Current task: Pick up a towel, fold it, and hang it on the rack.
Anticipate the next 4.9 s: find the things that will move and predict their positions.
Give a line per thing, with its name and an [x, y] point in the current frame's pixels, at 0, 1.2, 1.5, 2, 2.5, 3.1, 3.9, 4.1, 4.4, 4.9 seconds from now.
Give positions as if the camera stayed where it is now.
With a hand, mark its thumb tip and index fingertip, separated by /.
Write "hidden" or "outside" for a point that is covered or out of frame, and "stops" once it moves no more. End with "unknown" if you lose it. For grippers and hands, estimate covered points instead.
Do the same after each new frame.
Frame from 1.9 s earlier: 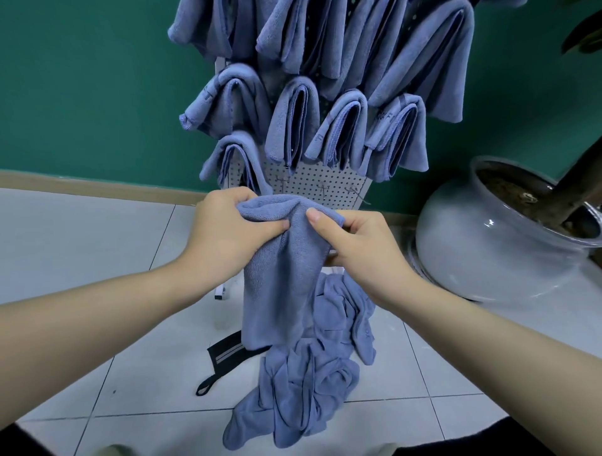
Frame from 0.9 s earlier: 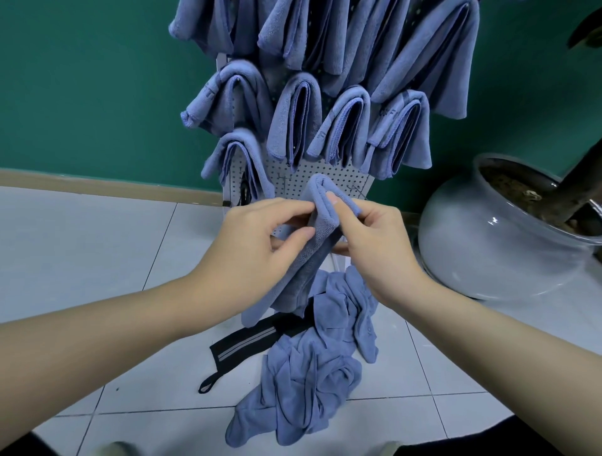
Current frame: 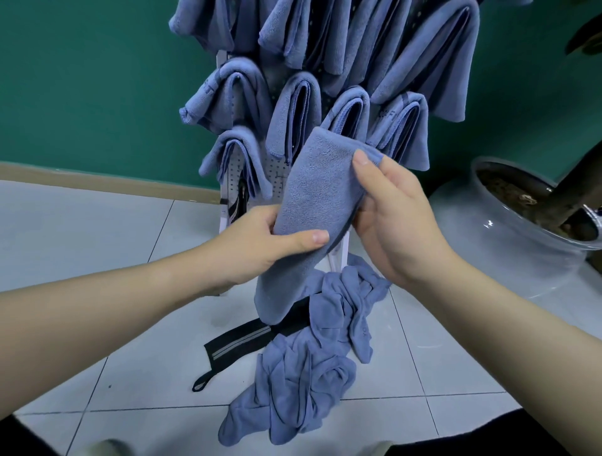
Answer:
blue towel: [312, 212] [382, 181] [359, 201] [298, 223] [306, 236] [316, 202] [295, 153] [292, 150] [290, 153] [288, 165]
left hand: [329, 237]/[325, 223] [335, 267]/[336, 235] [339, 243]/[342, 221] [316, 216]/[319, 197] [309, 218]/[314, 204] [319, 207]/[312, 170] [280, 141]/[292, 125] [278, 137]/[289, 126] [276, 143]/[286, 126] [278, 157]/[291, 148]
right hand: [354, 158]/[328, 155] [439, 112]/[402, 117] [415, 130]/[395, 130] [385, 204]/[391, 172] [347, 226]/[326, 165] [331, 186]/[327, 167] [311, 144]/[295, 124] [309, 143]/[295, 135] [308, 148]/[297, 141] [303, 156]/[295, 143]

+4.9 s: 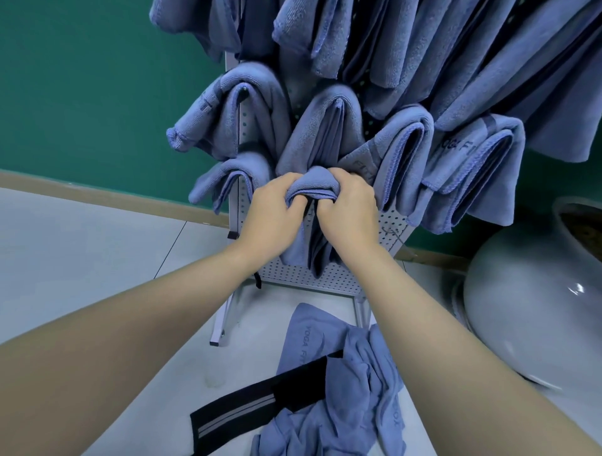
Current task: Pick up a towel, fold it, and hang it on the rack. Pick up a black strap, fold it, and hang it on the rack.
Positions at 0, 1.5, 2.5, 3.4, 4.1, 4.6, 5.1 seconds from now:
blue towel: [310, 202] [308, 218] stops
black strap with gray stripes: [271, 399] [274, 399] [273, 301] [337, 374] [314, 338] [276, 310] [276, 323]
left hand: [296, 195]/[314, 184] [260, 411]/[255, 399] [188, 297]/[160, 303] [274, 435]/[286, 312] [294, 322]/[303, 341] [267, 286]/[298, 287] [265, 269]/[264, 293]
right hand: [330, 196]/[320, 176] [307, 418]/[311, 396] [336, 291]/[369, 306] [363, 330]/[373, 346] [336, 337]/[346, 345] [376, 310]/[370, 316] [371, 353]/[367, 315]

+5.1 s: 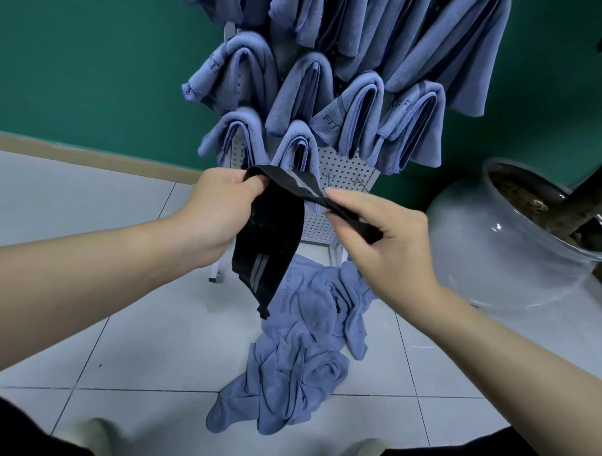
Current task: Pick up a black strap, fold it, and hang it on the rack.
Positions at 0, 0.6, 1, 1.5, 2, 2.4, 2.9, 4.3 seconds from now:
black strap with gray stripes: [277, 207] [278, 238] [291, 204] [298, 215] [293, 210] [310, 206] [323, 246] [319, 218]
left hand: [269, 176]/[266, 199] [273, 166]/[302, 181] [282, 170]/[302, 178] [298, 169]/[316, 172] [285, 175]/[295, 166] [304, 193]/[317, 181] [305, 233]/[332, 212] [308, 198]/[300, 191]
right hand: [335, 213]/[333, 192] [296, 249]/[297, 220] [306, 222]/[318, 196] [307, 224]/[295, 225] [304, 235]/[290, 255] [312, 217]/[291, 225] [337, 190]/[310, 202] [325, 228]/[330, 240]

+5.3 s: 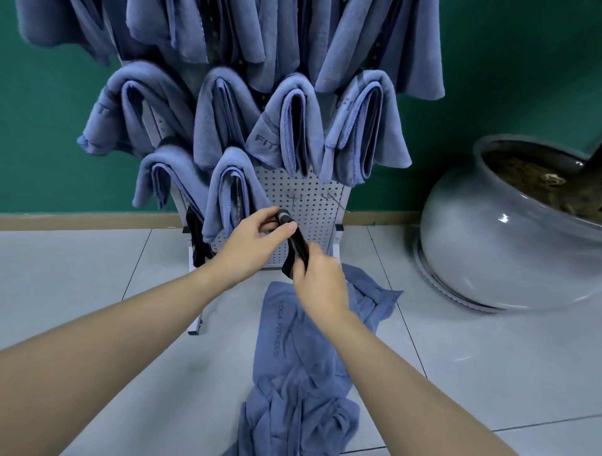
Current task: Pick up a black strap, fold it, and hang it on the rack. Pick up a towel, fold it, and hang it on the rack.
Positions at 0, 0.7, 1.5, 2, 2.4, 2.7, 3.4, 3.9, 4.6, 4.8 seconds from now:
black strap with gray stripes: [293, 243] [219, 250] [212, 235] [197, 234] [180, 235] [193, 232] [71, 282] stops
blue towel: [322, 343] [322, 343] [322, 343] [322, 343] [322, 343] [322, 343] [322, 343] [305, 334] [248, 296] [186, 261]
left hand: [294, 224]/[288, 209] [235, 241]/[231, 223] [252, 230]/[251, 212] [243, 225]/[238, 208] [240, 218]/[240, 210] [236, 215]/[234, 230] [239, 234]/[244, 226] [278, 339]/[275, 333] [258, 228]/[249, 233] [243, 167]/[238, 162]
right hand: [301, 255]/[304, 258] [241, 274]/[251, 277] [252, 261]/[258, 256] [246, 255]/[251, 253] [245, 255]/[252, 243] [252, 248]/[258, 242] [257, 271]/[267, 269] [315, 352]/[326, 334] [294, 230]/[310, 257] [284, 165]/[309, 204]

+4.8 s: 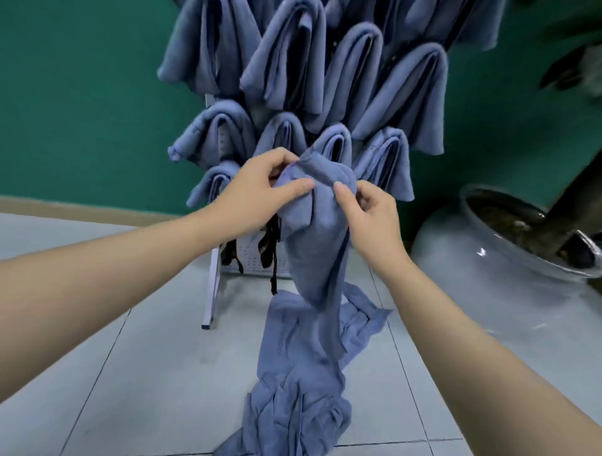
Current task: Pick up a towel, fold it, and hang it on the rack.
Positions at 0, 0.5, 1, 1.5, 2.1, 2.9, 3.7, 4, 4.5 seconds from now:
blue towel: [315, 230] hidden hidden [186, 348] [207, 304] [214, 319] [244, 294] [250, 274] [249, 270]
left hand: [313, 182]/[306, 178] [306, 92]/[307, 105] [254, 245]/[265, 243] [246, 272]/[263, 267] [247, 248]/[264, 258] [263, 261]/[257, 287] [211, 230]/[222, 238] [187, 211]/[197, 222] [198, 201]/[208, 212]
right hand: [337, 184]/[351, 214] [285, 172]/[299, 190] [264, 189]/[265, 211] [279, 255]/[281, 287] [285, 266]/[282, 286] [269, 271]/[256, 282] [325, 233]/[324, 262] [362, 220]/[356, 234] [368, 220]/[370, 227]

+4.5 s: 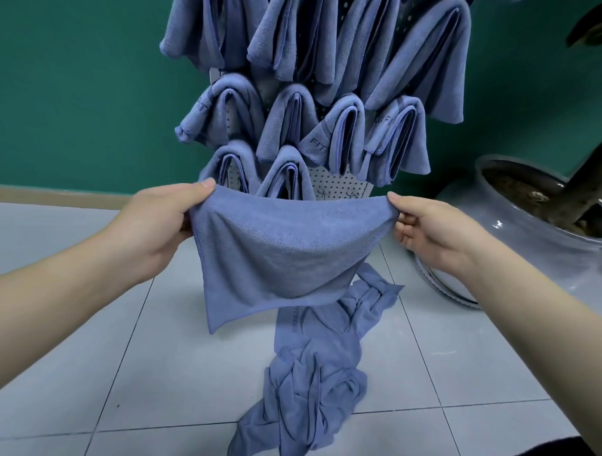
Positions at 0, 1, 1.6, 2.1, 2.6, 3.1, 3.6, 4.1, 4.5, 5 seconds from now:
blue towel: [287, 246] [296, 239] [297, 247] [285, 290] [283, 280] [281, 281] [279, 285] [305, 268] [321, 263] [325, 254]
left hand: [213, 184]/[224, 196] [185, 168]/[189, 167] [209, 201]/[206, 215] [257, 218]/[256, 232] [285, 242]/[294, 242] [281, 239]/[293, 231] [295, 234]/[290, 221] [294, 250]/[291, 240] [301, 242]/[311, 240] [286, 213]/[260, 238]
right hand: [384, 198]/[387, 204] [409, 174]/[408, 176] [385, 211]/[378, 217] [326, 236]/[337, 250] [291, 240]/[282, 249] [297, 228]/[282, 239] [298, 226]/[288, 240] [349, 199]/[348, 226] [369, 180]/[363, 206] [371, 169]/[378, 202]

